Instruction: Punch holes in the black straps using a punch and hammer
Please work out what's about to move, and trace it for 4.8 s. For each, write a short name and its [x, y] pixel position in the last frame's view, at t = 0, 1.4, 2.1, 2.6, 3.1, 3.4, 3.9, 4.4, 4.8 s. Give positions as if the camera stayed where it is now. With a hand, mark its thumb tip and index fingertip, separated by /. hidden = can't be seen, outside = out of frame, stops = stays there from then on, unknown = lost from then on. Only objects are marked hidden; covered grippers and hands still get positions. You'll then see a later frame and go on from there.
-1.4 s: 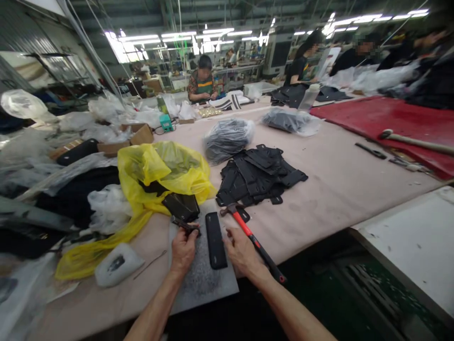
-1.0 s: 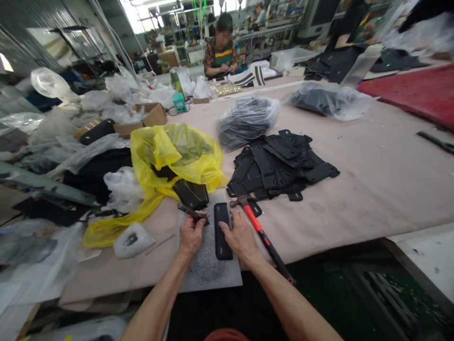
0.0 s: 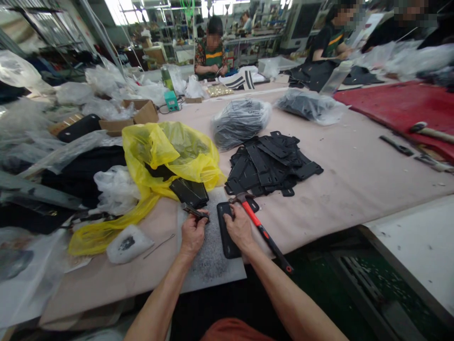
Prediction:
red and black claw hammer: [261, 229] [261, 229] [261, 229] [261, 229] [261, 229] [261, 229] [261, 224] [264, 236] outside
metal hole punch: [194, 211] [205, 205] [207, 201] [203, 199] [204, 201] [211, 201] [215, 202] [219, 205] [219, 204]
left hand: [205, 218]/[207, 213] [219, 208]/[219, 204] [219, 207]/[221, 204] [215, 205]/[216, 201] [216, 205]/[217, 203] [218, 207]/[222, 204] [219, 208]/[222, 205] stops
right hand: [228, 215]/[229, 206] [228, 214]/[229, 207] [227, 214]/[230, 207] [227, 214]/[230, 207] [227, 214]/[230, 207] [228, 214]/[230, 208] [254, 221]/[256, 213] [255, 227]/[258, 232] [364, 157]/[332, 165]

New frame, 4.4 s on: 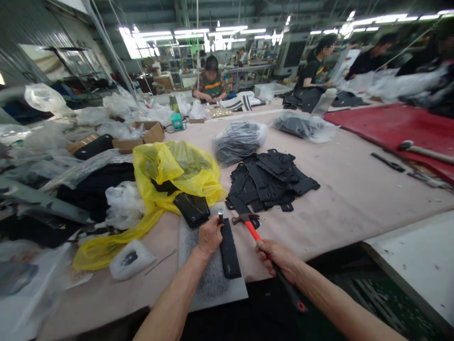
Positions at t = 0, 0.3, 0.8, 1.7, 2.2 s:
red and black claw hammer: [265, 251] [375, 138] [256, 225] [256, 240] [256, 240]
metal hole punch: [221, 219] [221, 218] [222, 218] [213, 215] [204, 216]
right hand: [256, 241]/[259, 247] [327, 180]/[309, 185] [267, 219]/[273, 228] [229, 237]/[233, 234] [229, 235]/[231, 224]

